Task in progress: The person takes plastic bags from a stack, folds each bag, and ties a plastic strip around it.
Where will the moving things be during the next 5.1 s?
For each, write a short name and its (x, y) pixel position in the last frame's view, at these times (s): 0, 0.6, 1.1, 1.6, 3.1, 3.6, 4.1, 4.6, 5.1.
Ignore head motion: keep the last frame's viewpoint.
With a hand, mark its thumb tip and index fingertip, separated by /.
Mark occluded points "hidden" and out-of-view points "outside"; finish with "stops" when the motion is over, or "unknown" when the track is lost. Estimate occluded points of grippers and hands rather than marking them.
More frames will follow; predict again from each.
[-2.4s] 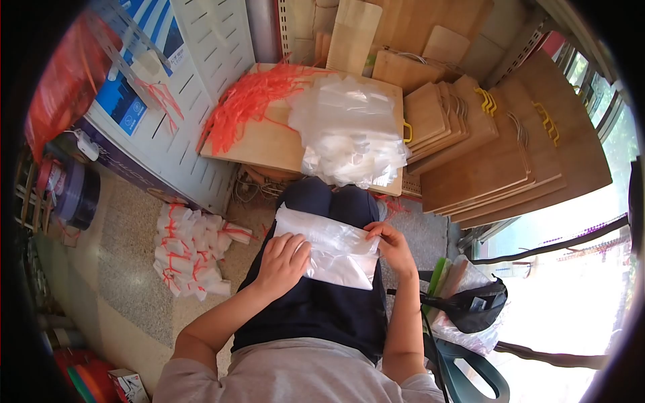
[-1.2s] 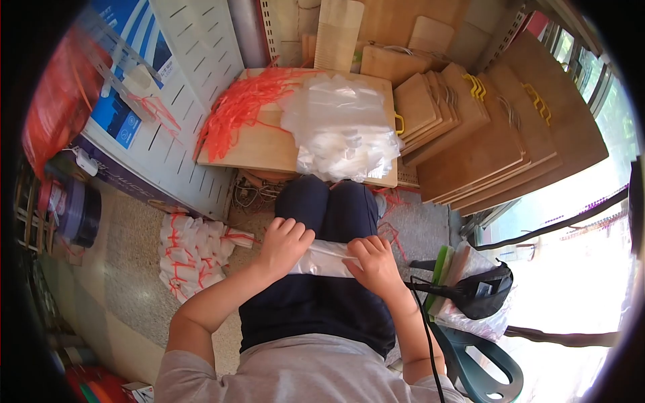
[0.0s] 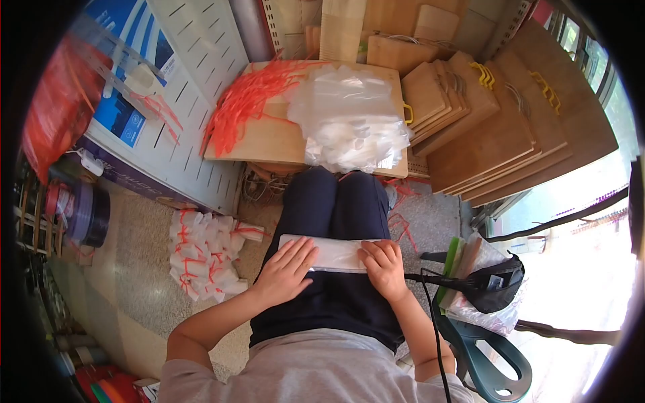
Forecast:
folded white plastic bag: (333, 255) (330, 260) (308, 257) (314, 220) (317, 213) (297, 242) (321, 225) (299, 236) (295, 232)
red plastic strip: hidden hidden hidden (241, 127) (276, 205) (293, 265) (321, 231) (297, 233) (305, 231)
left hand: (310, 279)/(317, 250) (300, 253)/(303, 246) (293, 240)/(291, 232) (246, 135)/(245, 131) (244, 190)/(246, 190) (245, 278)/(241, 274) (290, 244)/(297, 245) (284, 245)/(282, 250) (302, 242)/(287, 222)
right hand: (367, 263)/(364, 251) (361, 270)/(360, 258) (325, 264)/(320, 262) (326, 232)/(319, 234) (329, 222)/(305, 216) (317, 254)/(316, 248) (328, 236)/(325, 231) (315, 239)/(314, 227) (314, 240)/(314, 229)

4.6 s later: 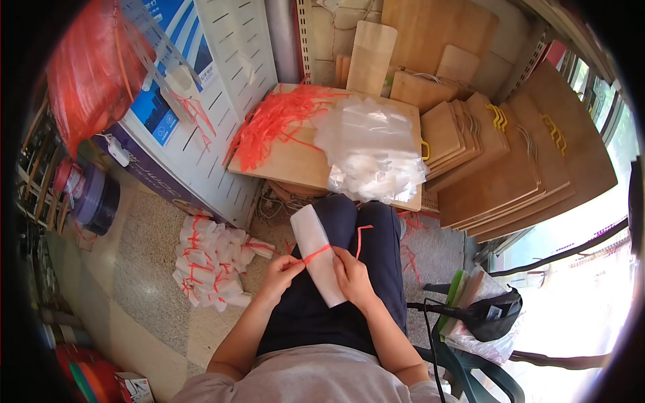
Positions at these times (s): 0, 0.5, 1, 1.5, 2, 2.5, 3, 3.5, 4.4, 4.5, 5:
red plastic strip: (319, 253) (326, 251) (340, 249) (337, 253) (318, 255) (322, 259) (334, 264) (332, 260) (313, 272) (320, 273) (318, 263)
left hand: (303, 263)/(301, 267) (321, 261)/(310, 242) (321, 268)/(317, 250) (328, 266)/(326, 247) (314, 248)/(316, 250) (326, 272)/(321, 263) (350, 268)/(349, 251) (327, 284)/(331, 260) (308, 262)/(312, 259) (314, 260)/(314, 258) (298, 262)/(298, 263)
right hand: (335, 260)/(335, 249) (333, 261)/(334, 251) (364, 231)/(359, 225) (351, 262)/(345, 251) (329, 263)/(326, 254) (324, 258)/(319, 256) (327, 270)/(320, 274) (332, 263)/(321, 267) (323, 274)/(324, 264) (326, 273)/(325, 263) (338, 257)/(330, 256)

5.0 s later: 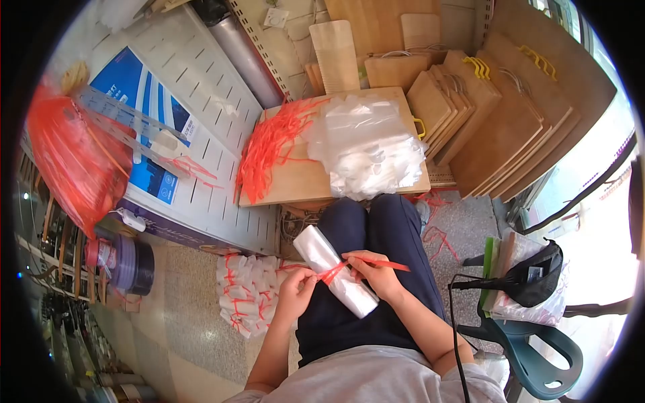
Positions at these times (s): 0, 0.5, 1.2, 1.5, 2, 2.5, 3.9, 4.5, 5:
folded white plastic bag: (335, 272) (341, 261) (341, 272) (342, 274) (341, 275) (342, 274) (290, 294) hidden hidden
red plastic strip: (334, 271) (342, 261) (337, 271) (340, 284) (341, 275) (342, 274) (291, 290) hidden hidden
left hand: (314, 275)/(315, 276) (316, 266)/(317, 266) (337, 270)/(335, 270) (331, 280)/(334, 275) (340, 276)/(339, 271) (336, 273)/(340, 266) (278, 290)/(286, 281) (236, 289)/(239, 294) (306, 180)/(302, 171)
right hand: (351, 261)/(344, 261) (357, 254)/(346, 253) (344, 272)/(339, 274) (349, 280)/(342, 278) (347, 271)/(347, 265) (345, 273)/(351, 269) (308, 300)/(305, 287) (324, 274)/(320, 264) (396, 126)/(394, 122)

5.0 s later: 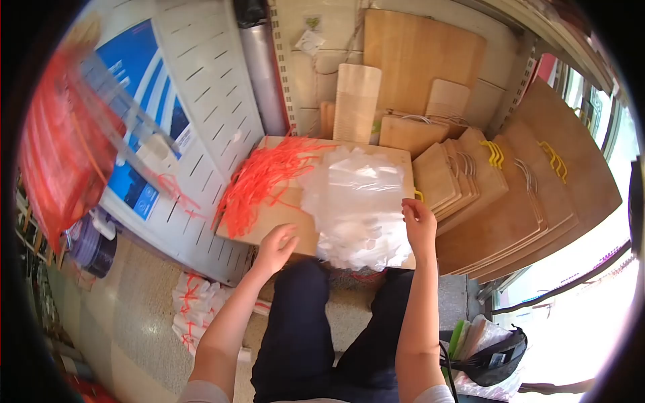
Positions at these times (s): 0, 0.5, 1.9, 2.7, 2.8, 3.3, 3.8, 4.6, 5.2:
white plastic bag with handles: (361, 201) (377, 198) (380, 201) (361, 138) (360, 133) (362, 165) (376, 190) (376, 199) (375, 202)
left hand: (296, 240)/(294, 227) (350, 215)/(354, 203) (365, 197)/(361, 187) (339, 128)/(335, 128) (340, 119)/(338, 120) (316, 127)/(318, 125) (339, 133)/(337, 139) (346, 192)/(339, 206) (339, 192)/(338, 206)
right hand: (405, 208)/(403, 203) (427, 210)/(425, 207) (415, 214)/(412, 208) (404, 214)/(402, 206) (401, 212)/(402, 202) (350, 231)/(377, 196) (381, 221)/(373, 219) (393, 235)/(388, 230) (399, 234)/(394, 228)

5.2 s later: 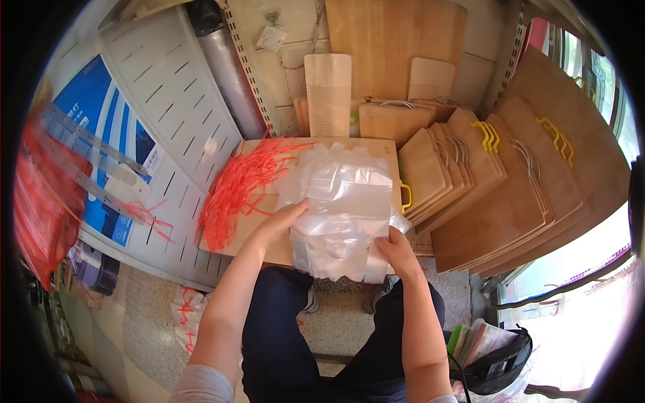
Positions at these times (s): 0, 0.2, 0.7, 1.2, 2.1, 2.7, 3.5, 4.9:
left hand: (305, 199)/(310, 212) (285, 208)/(298, 218) (298, 235)/(304, 236) (292, 202)/(302, 203) (290, 236)/(299, 241) (298, 251)/(298, 251) (289, 239)/(292, 241) (297, 197)/(308, 192)
right hand: (378, 240)/(373, 232) (379, 238)/(375, 233) (380, 232)/(375, 231) (386, 225)/(378, 221) (383, 237)/(381, 226) (382, 235)/(380, 223) (381, 238)/(380, 224) (388, 230)/(377, 231)

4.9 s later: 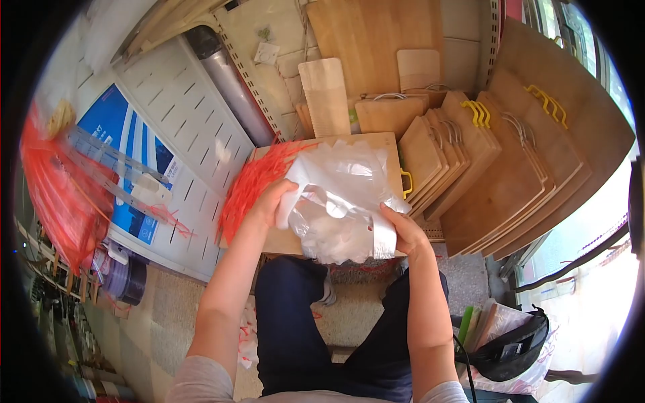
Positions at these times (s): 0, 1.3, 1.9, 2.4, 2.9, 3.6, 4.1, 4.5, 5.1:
white plastic bag with handles: (340, 191) (349, 195) (320, 171) (305, 181) (278, 227) (339, 325) (328, 325) (300, 358) (308, 353)
left hand: (293, 185)/(305, 181) (329, 214)/(327, 211) (300, 151)/(298, 149) (284, 154)/(284, 153) (239, 230)/(241, 221) (304, 325)/(297, 305) (279, 305)/(285, 289) (255, 349)/(259, 338) (258, 316)/(250, 278)
right hand: (379, 208)/(371, 213) (371, 214)/(372, 223) (353, 191)/(375, 161) (345, 192)/(346, 188) (342, 219)/(344, 213) (383, 302)/(383, 301) (365, 312)/(367, 293) (354, 382)/(351, 367) (356, 326)/(360, 297)

